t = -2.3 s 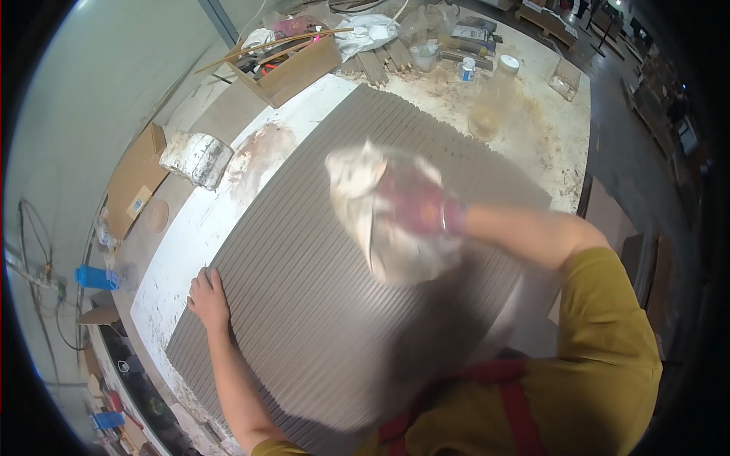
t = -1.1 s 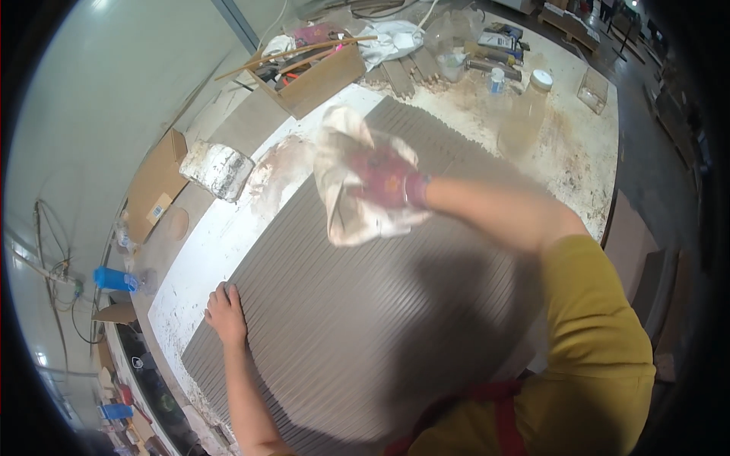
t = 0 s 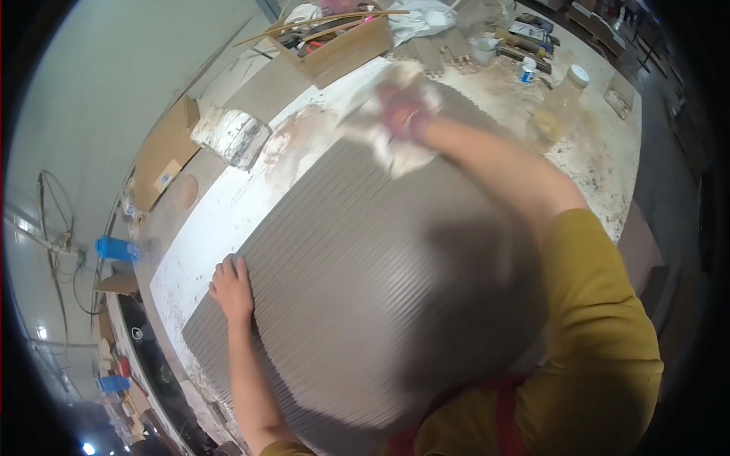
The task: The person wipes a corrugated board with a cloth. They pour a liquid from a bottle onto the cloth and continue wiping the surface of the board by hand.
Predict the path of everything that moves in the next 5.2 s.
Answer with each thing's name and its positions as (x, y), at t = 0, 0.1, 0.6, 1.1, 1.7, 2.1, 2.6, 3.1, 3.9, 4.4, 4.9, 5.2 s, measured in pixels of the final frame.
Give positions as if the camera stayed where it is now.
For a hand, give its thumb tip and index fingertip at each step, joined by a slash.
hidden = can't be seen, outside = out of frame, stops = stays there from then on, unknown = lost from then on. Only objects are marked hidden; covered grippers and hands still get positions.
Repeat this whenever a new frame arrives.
stained white cloth: (391, 120) (315, 237) (339, 182) (442, 115) (429, 131) (398, 111) (312, 259) (376, 279) (482, 165) (417, 153) (362, 161) (256, 271)
left hand: (240, 263)/(230, 257) (235, 270)/(228, 265) (234, 267)/(229, 261) (232, 267)/(229, 260) (233, 267)/(230, 262) (206, 296)/(195, 287) (200, 312)/(197, 305) (201, 312)/(197, 306) (202, 303)/(196, 297) (204, 301)/(199, 297) (203, 306)/(202, 302) (204, 307)/(201, 303)
right hand: (366, 124)/(372, 109) (303, 243)/(289, 214) (328, 196)/(325, 169) (438, 107)/(446, 85) (428, 135)/(419, 107) (377, 120)/(384, 90) (309, 282)/(282, 251) (390, 306)/(368, 269) (453, 185)/(461, 157) (386, 169)/(399, 132) (333, 159)/(349, 126) (238, 284)/(239, 245)

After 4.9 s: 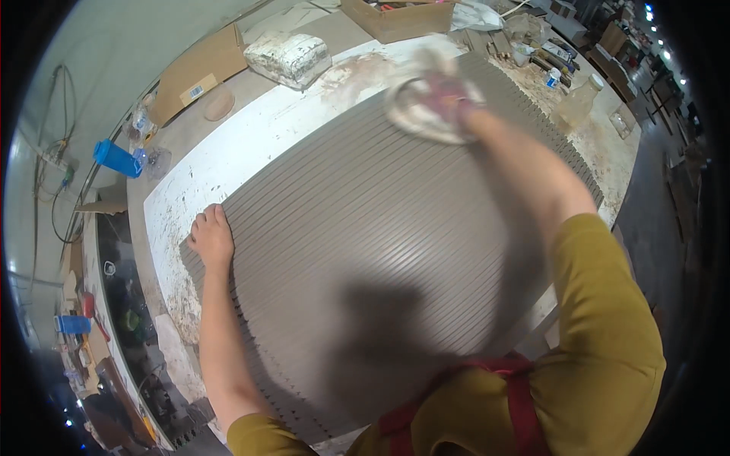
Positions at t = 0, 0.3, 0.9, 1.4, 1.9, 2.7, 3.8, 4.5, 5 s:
stained white cloth: (429, 103) (298, 177) (330, 157) (431, 117) (356, 134) (284, 186) (440, 120) (448, 127) (476, 106)
left hand: (219, 209)/(215, 207) (217, 212)/(212, 210) (221, 210)/(217, 207) (197, 231)/(200, 228) (184, 233)/(192, 229) (191, 245)/(191, 234) (194, 239)/(194, 228) (207, 292)/(208, 276) (206, 292)/(208, 275)
right hand: (407, 92)/(422, 73) (277, 184)/(286, 147) (315, 166)/(319, 131) (410, 114)/(411, 98) (347, 136)/(344, 120) (280, 187)/(265, 172) (421, 120)/(419, 110) (441, 130)/(437, 119) (467, 105)/(466, 99)

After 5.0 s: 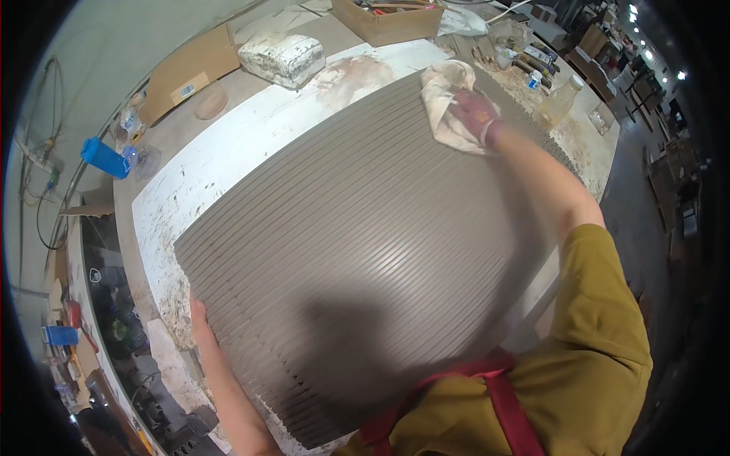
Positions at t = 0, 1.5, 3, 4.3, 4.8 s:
stained white cloth: (453, 105) (237, 288) (405, 288) (275, 323) (241, 261)
left hand: (197, 302)/(196, 285) (177, 320)/(191, 301) (200, 342)/(217, 327) (174, 336)/(186, 304) (184, 307)/(192, 283)
right hand: (444, 104)/(443, 99) (238, 299)/(214, 283) (427, 301)/(401, 287) (297, 322)/(268, 311) (245, 267)/(231, 242)

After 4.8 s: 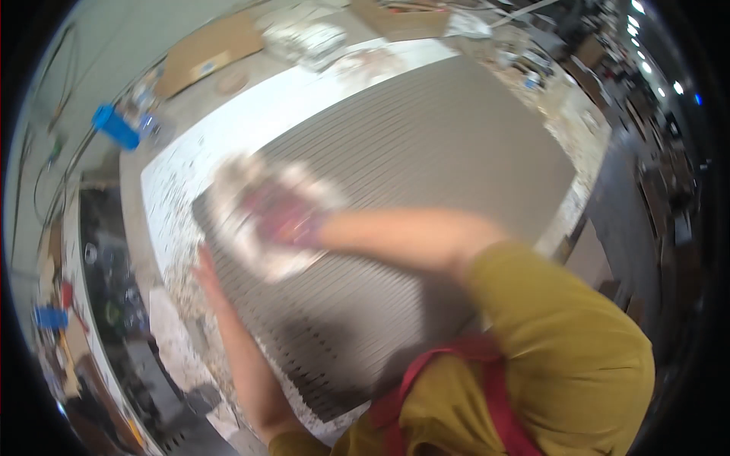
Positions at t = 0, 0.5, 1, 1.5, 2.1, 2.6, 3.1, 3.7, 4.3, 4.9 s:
stained white cloth: (269, 217) (423, 185) (517, 167) (543, 146) (550, 159) (527, 177) (559, 183) (610, 119) (627, 117) (608, 154)
left hand: (193, 269)/(205, 244) (255, 232)/(246, 213) (484, 161)/(458, 150) (440, 149)/(424, 138) (487, 139)/(485, 145) (506, 164)/(487, 157) (559, 137)/(549, 135) (628, 53)/(615, 39) (588, 115)/(572, 101) (549, 207)/(550, 197)
right hand: (274, 222)/(260, 197) (437, 161)/(422, 160) (524, 160)/(511, 157) (564, 133)/(558, 122) (577, 122)/(570, 124) (551, 135)/(537, 133) (569, 155)/(549, 148) (601, 138)/(596, 106) (649, 75)/(636, 65) (659, 159)/(649, 144)

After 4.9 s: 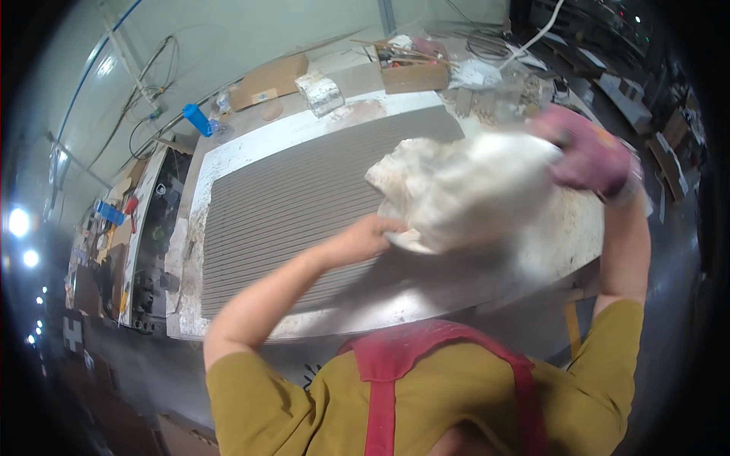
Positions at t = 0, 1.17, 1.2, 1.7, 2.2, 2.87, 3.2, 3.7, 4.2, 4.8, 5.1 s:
stained white cloth: (456, 192) (434, 191) (434, 193) (442, 202) (514, 214) (547, 265) (556, 263) (551, 262) (547, 263) (560, 267) (573, 281)
clear bottle with white cap: (525, 153) (525, 153) (525, 153) (525, 153) (525, 153) (536, 157) (550, 224) (552, 216) (555, 214) (554, 208) (532, 156)
left hand: (389, 244)/(409, 238) (401, 179)/(386, 167) (403, 183)/(391, 175) (416, 186)/(424, 172) (494, 181)/(493, 175) (526, 180)/(530, 152) (529, 224)/(554, 215) (535, 214)/(557, 224) (536, 206)/(554, 216) (537, 212)/(557, 199) (532, 182)/(522, 151)
right hand: (531, 190)/(505, 164) (507, 217)/(516, 195) (505, 220)/(515, 197) (466, 219)/(449, 205) (558, 240)/(523, 211) (558, 284)/(558, 272) (569, 272)/(565, 259) (564, 273)/(562, 259) (557, 277)/(556, 266) (578, 289)/(569, 265) (596, 299)/(582, 279)

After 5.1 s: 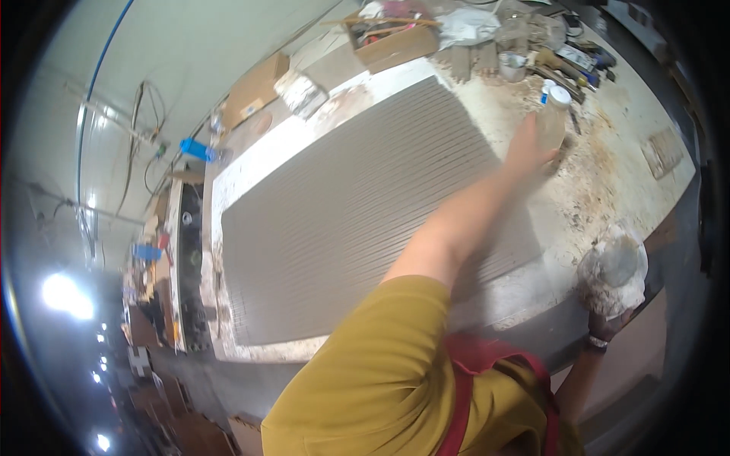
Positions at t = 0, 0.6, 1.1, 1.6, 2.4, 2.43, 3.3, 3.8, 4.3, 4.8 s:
stained white cloth: (613, 271) (561, 166) (288, 258) (245, 289) (289, 206) (296, 195) (252, 205) (240, 205) (318, 159) (384, 169)
clear bottle with white cap: (551, 125) (530, 132) (508, 139) stops
left hand: (556, 156)/(539, 116) (285, 321)/(259, 281) (272, 345)/(250, 316) (268, 347)/(242, 317) (212, 261)/(228, 245) (212, 256)/(229, 240) (219, 215)/(238, 202) (227, 211)/(241, 201) (219, 215)/(236, 202) (248, 190)/(245, 179)
right hand: (636, 296)/(622, 267) (591, 196)/(586, 173) (301, 280)/(292, 261) (259, 310)/(245, 291) (295, 227)/(293, 211) (301, 219)/(298, 203) (259, 226)/(250, 205) (243, 223)/(234, 205) (312, 172)/(311, 159) (369, 182)/(376, 171)

